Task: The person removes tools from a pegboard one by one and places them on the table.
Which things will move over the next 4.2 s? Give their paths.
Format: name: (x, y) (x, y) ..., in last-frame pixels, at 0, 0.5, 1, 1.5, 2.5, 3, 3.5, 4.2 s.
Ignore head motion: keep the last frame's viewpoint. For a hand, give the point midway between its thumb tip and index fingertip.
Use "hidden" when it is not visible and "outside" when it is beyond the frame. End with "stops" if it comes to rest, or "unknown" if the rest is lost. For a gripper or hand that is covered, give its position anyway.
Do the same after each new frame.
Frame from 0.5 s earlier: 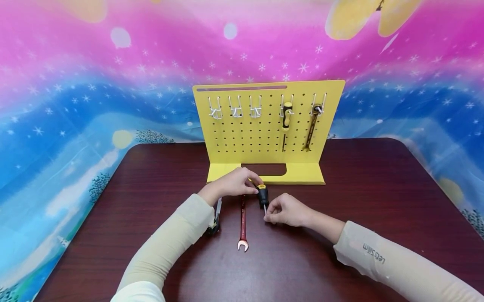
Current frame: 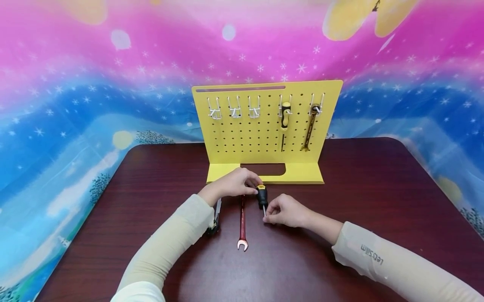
left hand: (263, 190) (263, 192) (259, 178) (263, 145) (281, 102) (286, 101) (290, 102) (290, 106)
right hand: (269, 223) (268, 223) (280, 208) (294, 180) (287, 152) (283, 152) stops

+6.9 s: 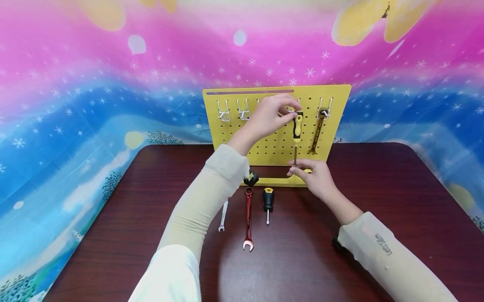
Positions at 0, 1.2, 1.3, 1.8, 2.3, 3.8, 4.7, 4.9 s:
long yellow and black screwdriver: (296, 138) (294, 155) (294, 157) (293, 169) (293, 179) (293, 210) (294, 217) (293, 217)
left hand: (302, 112) (299, 127) (299, 130) (297, 142) (297, 153) (295, 185) (296, 193) (295, 194)
right hand: (292, 166) (292, 191) (292, 193) (292, 206) (293, 217) (299, 246) (301, 251) (300, 250)

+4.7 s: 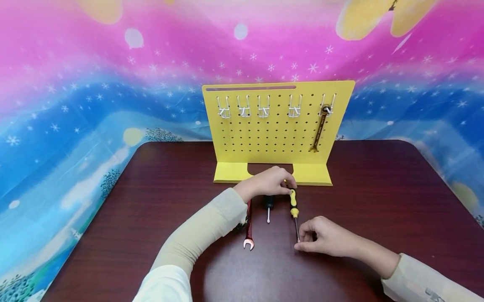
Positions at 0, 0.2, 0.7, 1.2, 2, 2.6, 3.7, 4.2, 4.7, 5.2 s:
left hand: (297, 192) (297, 192) (297, 193) (296, 192) (296, 189) (305, 159) (326, 105) (327, 105) (330, 107) (330, 108)
right hand: (302, 250) (302, 250) (302, 249) (303, 249) (305, 237) (320, 196) (326, 153) (320, 151) (316, 153) (317, 157)

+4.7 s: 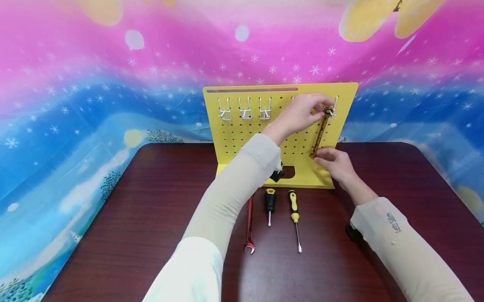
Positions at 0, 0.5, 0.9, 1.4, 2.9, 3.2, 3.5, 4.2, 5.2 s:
gold combination wrench: (321, 133) (321, 135) (322, 138) (324, 140) (328, 144) (329, 145) (331, 145) (331, 154) (325, 180)
left hand: (332, 109) (333, 110) (333, 110) (334, 111) (339, 113) (340, 113) (342, 112) (341, 122) (332, 148)
right hand: (318, 155) (319, 159) (319, 162) (322, 165) (326, 174) (328, 174) (329, 175) (330, 186) (328, 216)

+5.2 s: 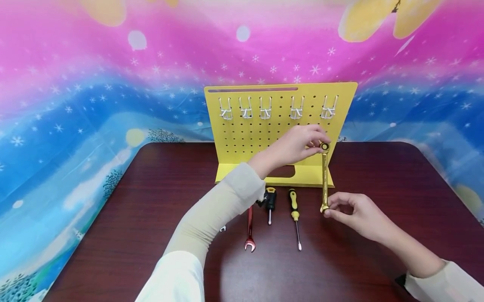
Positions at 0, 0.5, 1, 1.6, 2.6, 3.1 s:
gold combination wrench: (324, 178) (320, 192) (318, 205) (318, 215) (320, 222) (321, 224)
left hand: (331, 147) (325, 162) (321, 176) (317, 187) (317, 196) (317, 197)
right hand: (328, 214) (327, 227) (327, 239) (330, 247) (336, 254) (335, 252)

